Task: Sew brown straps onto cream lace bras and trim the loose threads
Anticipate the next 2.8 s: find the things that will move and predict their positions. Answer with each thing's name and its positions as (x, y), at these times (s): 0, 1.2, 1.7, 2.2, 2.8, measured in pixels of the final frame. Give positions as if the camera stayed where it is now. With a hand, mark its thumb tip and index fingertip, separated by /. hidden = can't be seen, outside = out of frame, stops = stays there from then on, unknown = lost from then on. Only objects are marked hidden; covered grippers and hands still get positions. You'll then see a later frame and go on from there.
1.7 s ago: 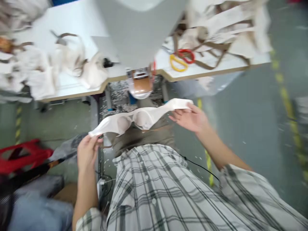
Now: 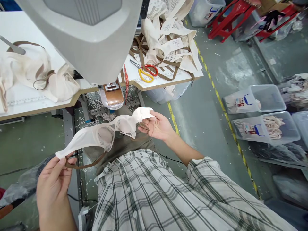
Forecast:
cream lace bra with brown straps: (115, 130) hidden (116, 123) stops
cream lace bra with brown straps: (4, 87) (4, 87) outside (23, 123) (65, 155)
left hand: (67, 157)/(65, 154) (67, 147)/(65, 143) outside unknown

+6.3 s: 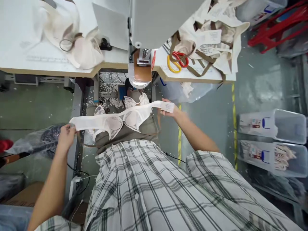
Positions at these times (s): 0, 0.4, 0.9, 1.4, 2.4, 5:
cream lace bra with brown straps: (123, 120) (122, 120) (120, 123) (121, 126) (148, 120) (117, 120)
left hand: (73, 126)/(73, 126) (113, 139)/(109, 137) (106, 138)/(107, 138) (103, 137)/(102, 135) (76, 120)/(77, 116) (63, 128)/(67, 126)
right hand: (160, 97)/(158, 103) (141, 135)/(142, 132) (140, 130)/(143, 132) (139, 126)/(139, 128) (196, 115)/(193, 114) (159, 107)/(157, 107)

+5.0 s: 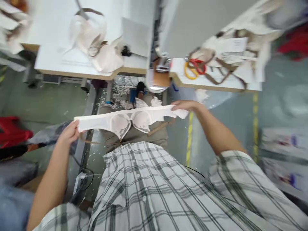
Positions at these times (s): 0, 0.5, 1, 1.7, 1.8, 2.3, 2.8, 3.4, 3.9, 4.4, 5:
cream lace bra with brown straps: (131, 120) (136, 114) (139, 110) (155, 100) stops
cream lace bra with brown straps: (95, 46) (95, 46) (95, 46) (95, 46) (95, 51) (69, 78) (27, 69) (57, 107) (120, 116) (134, 118) (135, 120)
left hand: (81, 122)/(84, 121) (83, 117)/(82, 117) (80, 104)/(79, 105) (100, 94)/(99, 88) (105, 78)/(97, 62) (70, 97)/(60, 77) outside outside (67, 128)/(63, 122) (91, 123)/(90, 122) (103, 131)/(103, 133)
right hand: (172, 111)/(170, 111) (176, 108)/(173, 107) (183, 108)/(179, 107) (180, 121)/(178, 119) (173, 119)/(171, 117) (126, 114)/(114, 124) (64, 36)/(40, 45) (122, 76)/(122, 71) (176, 106)/(177, 102) (183, 104)/(182, 104) (155, 128)/(157, 123)

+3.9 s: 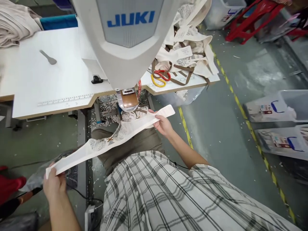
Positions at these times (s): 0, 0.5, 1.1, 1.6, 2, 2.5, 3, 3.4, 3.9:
cream lace bra with brown straps: (111, 139) (125, 135) (127, 136) (126, 136) (125, 135) (128, 141) (129, 142) stops
left hand: (57, 170)/(52, 165) (82, 155)/(81, 155) (98, 157)/(99, 159) (124, 155)/(120, 156) (115, 149)/(117, 151) (114, 150)/(116, 147) (113, 151)/(117, 148) (113, 152)/(117, 149) (112, 153)/(118, 149)
right hand: (156, 116)/(156, 113) (163, 111)/(162, 112) (147, 140)/(147, 135) (144, 141)/(147, 142) (147, 138)/(147, 138) (145, 139)/(150, 137) (146, 139)/(152, 137) stops

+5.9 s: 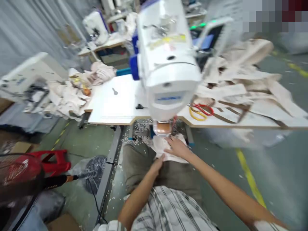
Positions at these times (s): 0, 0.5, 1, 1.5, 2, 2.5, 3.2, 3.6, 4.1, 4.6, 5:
cream lace bra with brown straps: (168, 148) (137, 144) (90, 94) (87, 99) (87, 99) (87, 99) (87, 99) (87, 99) (87, 99) (87, 99) hidden
small metal bobbin: hidden hidden hidden hidden hidden hidden hidden (93, 130) (124, 151) (155, 155) (176, 164)
right hand: (163, 149)/(162, 139) (161, 158)/(156, 145) (181, 162)/(177, 160) (167, 164)/(166, 166) (163, 165)/(164, 167) (161, 166)/(163, 167) (160, 165)/(162, 167) (160, 165)/(162, 167) (126, 153)/(126, 152) (156, 152)/(153, 153) (176, 157)/(174, 161)

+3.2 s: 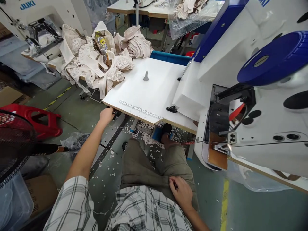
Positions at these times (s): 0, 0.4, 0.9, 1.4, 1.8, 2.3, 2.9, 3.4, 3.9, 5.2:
small metal bobbin: hidden (109, 112) (149, 159) (187, 181) (203, 196) (203, 191) (188, 182) (176, 175) (145, 159) (150, 161)
metal bobbin case: hidden hidden hidden hidden hidden hidden hidden (172, 175) (142, 160) (148, 162)
left hand: (115, 111)/(113, 112) (109, 114)/(108, 112) (146, 160)/(147, 158) (184, 183)/(188, 179) (216, 164)/(203, 142) (223, 163)/(209, 144) (221, 154)/(212, 140) (172, 179)/(173, 181) (144, 161)/(145, 155) (151, 165)/(151, 159)
right hand: (171, 179)/(170, 181) (171, 180)/(170, 181) (156, 167)/(149, 159) (190, 178)/(181, 173) (207, 190)/(200, 191) (207, 188)/(198, 191) (209, 187)/(201, 189) (179, 175)/(173, 175) (147, 156)/(144, 157) (158, 149)/(145, 147)

